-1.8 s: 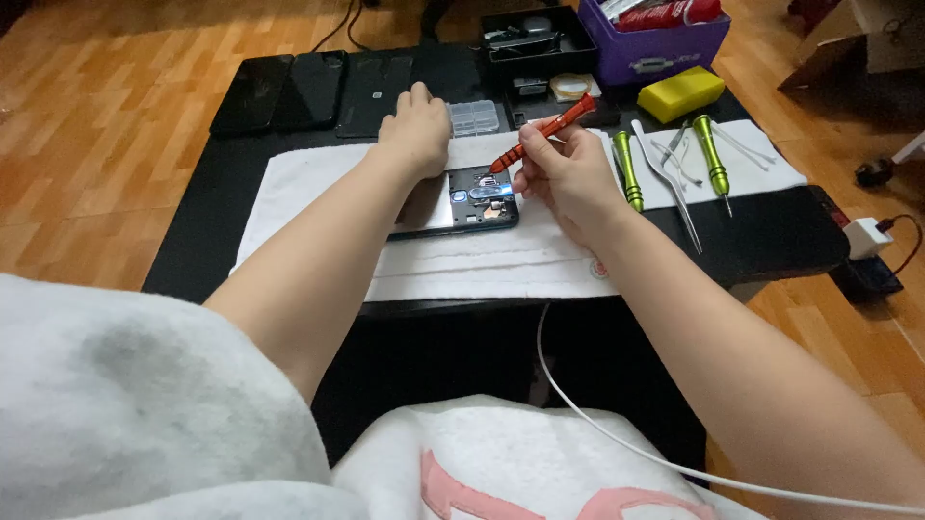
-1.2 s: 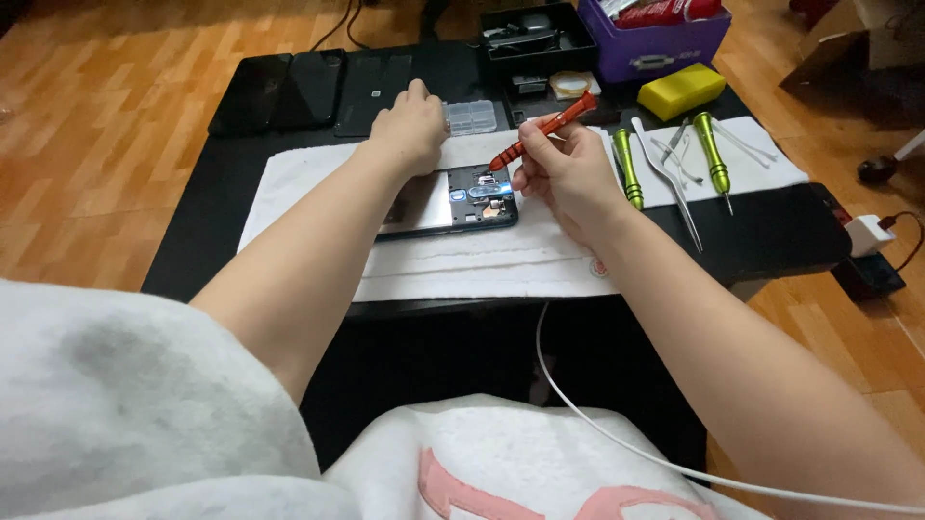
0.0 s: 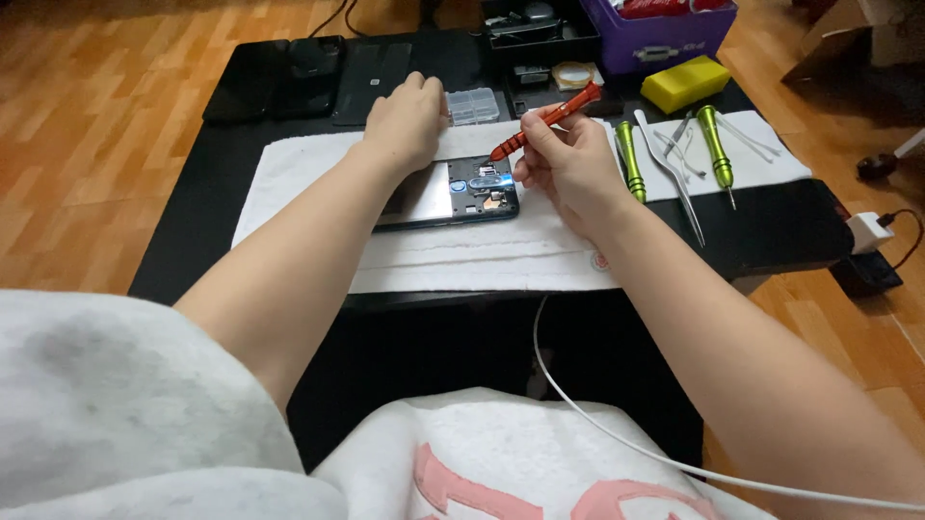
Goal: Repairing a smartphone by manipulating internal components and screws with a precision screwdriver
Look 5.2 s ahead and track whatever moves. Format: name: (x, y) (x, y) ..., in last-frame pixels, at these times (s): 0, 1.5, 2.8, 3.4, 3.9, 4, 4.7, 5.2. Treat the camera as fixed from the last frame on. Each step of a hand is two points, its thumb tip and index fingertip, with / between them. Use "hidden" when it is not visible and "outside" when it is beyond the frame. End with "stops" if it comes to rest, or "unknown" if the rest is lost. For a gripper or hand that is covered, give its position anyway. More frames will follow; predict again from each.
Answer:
red precision screwdriver: (543, 123) (554, 110) (557, 112) (551, 112) (545, 80) (541, 73) (511, 69) (509, 71)
left hand: (440, 121)/(442, 113) (449, 124)/(451, 121) (475, 166)/(468, 120) (473, 161)/(467, 127) (484, 149)/(478, 118) (492, 147)/(490, 115) (471, 152)/(493, 123) (473, 153)/(489, 121)
right hand: (524, 115)/(526, 122) (526, 107)/(528, 116) (522, 110)/(523, 112) (515, 117)/(516, 120) (508, 97)/(513, 102) (507, 93)/(516, 98) (491, 111)/(497, 106) (490, 112)/(496, 106)

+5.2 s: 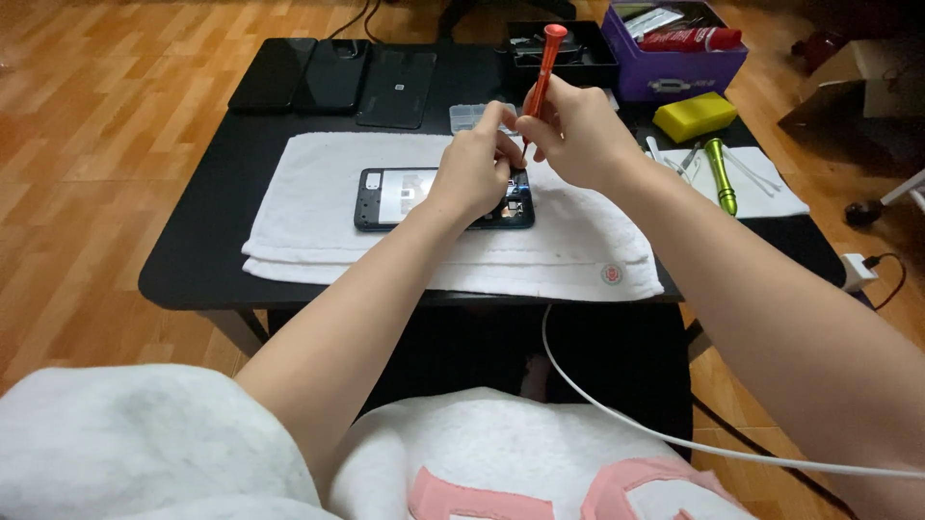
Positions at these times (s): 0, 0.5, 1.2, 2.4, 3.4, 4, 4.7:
red precision screwdriver: (542, 87) (544, 98) (544, 91) (528, 91) (539, 95) (533, 93) (522, 91)
left hand: (498, 161)/(517, 132) (496, 161)/(516, 137) (500, 162)/(514, 152) (502, 161)/(510, 155) (500, 150)/(511, 149) (518, 179)/(518, 152) (519, 181)/(515, 140)
right hand: (520, 124)/(526, 119) (522, 130)/(531, 126) (521, 127)/(524, 126) (524, 129)/(531, 30) (528, 127)/(551, 30) (514, 125)/(542, 27) (517, 125)/(520, 26)

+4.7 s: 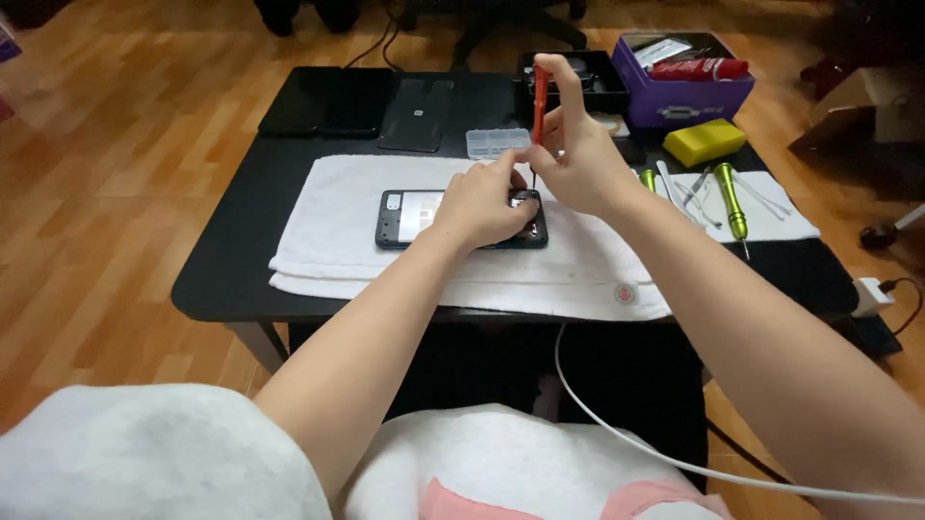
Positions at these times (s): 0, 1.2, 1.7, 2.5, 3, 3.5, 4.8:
red precision screwdriver: (538, 118) (546, 118) (552, 120) (551, 118) (601, 161) (593, 166) (592, 168)
left hand: (533, 203)/(530, 164) (532, 203)/(530, 159) (536, 204)/(532, 161) (532, 202)/(535, 175) (483, 156)/(486, 135) (476, 151)/(476, 158) (464, 148)/(485, 155)
right hand: (532, 150)/(536, 59) (546, 146)/(553, 60) (550, 150)/(563, 60) (533, 150)/(557, 60) (571, 161)/(678, 108) (565, 169)/(631, 109) (561, 171)/(606, 108)

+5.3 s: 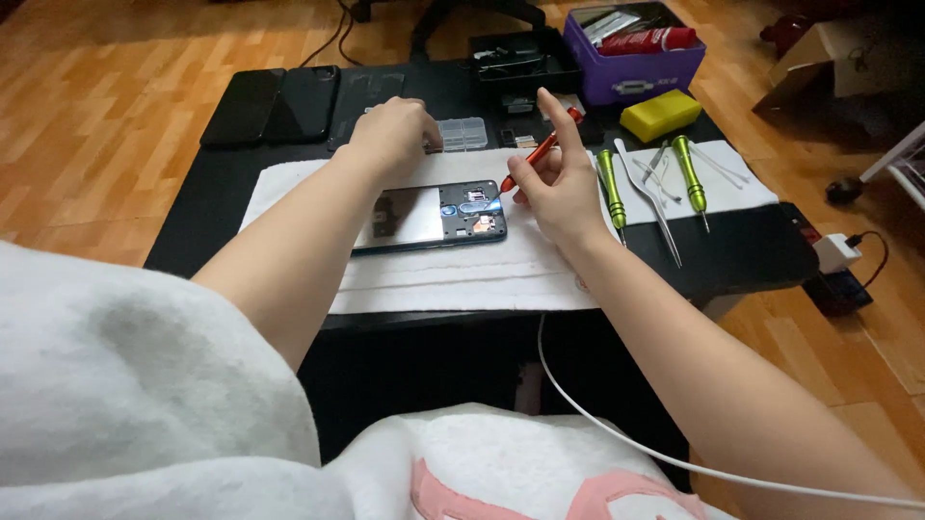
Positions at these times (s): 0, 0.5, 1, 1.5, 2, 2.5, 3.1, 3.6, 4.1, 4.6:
left hand: (408, 140)/(440, 151) (425, 151)/(436, 148) (427, 154)/(433, 152) (435, 152)/(436, 142) (433, 157)/(437, 133) (433, 163)/(438, 127) (436, 154)/(438, 129) (435, 153)/(439, 131) (434, 153)/(438, 128) (434, 141)/(437, 129)

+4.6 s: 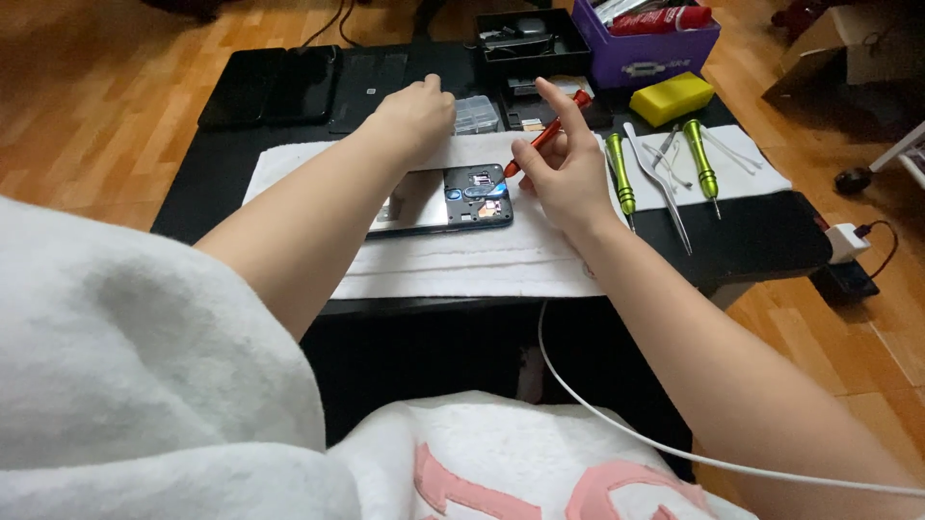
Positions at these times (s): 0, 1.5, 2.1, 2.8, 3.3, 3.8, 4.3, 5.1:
red precision screwdriver: (545, 136) (543, 136) (543, 133) (566, 117) (562, 119) (564, 117) (565, 112) (552, 117)
left hand: (438, 125)/(441, 113) (430, 145)/(443, 115) (441, 147)/(458, 127) (487, 149)/(485, 142) (490, 148)/(501, 130) (500, 163)/(500, 138) (506, 165)/(504, 124) (506, 167)/(504, 129)
right hand: (515, 143)/(539, 80) (513, 143)/(540, 78) (516, 141)/(590, 64) (543, 122)/(552, 117) (539, 122)/(554, 113) (546, 115)/(544, 126) (554, 103)/(542, 158) (536, 108)/(516, 154)

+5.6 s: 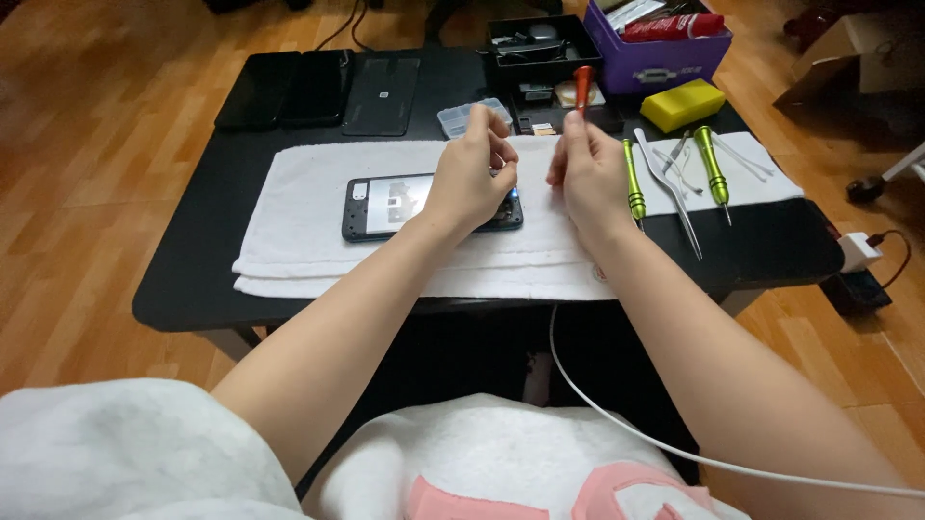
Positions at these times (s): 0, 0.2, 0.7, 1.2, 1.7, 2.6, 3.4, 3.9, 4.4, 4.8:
red precision screwdriver: (580, 121) (590, 126) (602, 122) (596, 120) (583, 114) (535, 103) (534, 106) (521, 107) (522, 109) (529, 109)
left hand: (511, 167)/(508, 135) (514, 172)/(511, 137) (505, 173)/(514, 129) (507, 171)/(520, 130) (503, 174)/(507, 126) (492, 178)/(507, 143) (504, 177)/(503, 164) (504, 178)/(507, 171) stops
right hand: (574, 109)/(555, 158) (601, 104)/(567, 149) (599, 106)/(583, 121) (587, 106)/(578, 121) (572, 103)/(570, 114) (515, 108)/(526, 124) (513, 122)/(520, 73) (524, 134)/(522, 40) (510, 130)/(525, 41) (500, 137)/(532, 37)

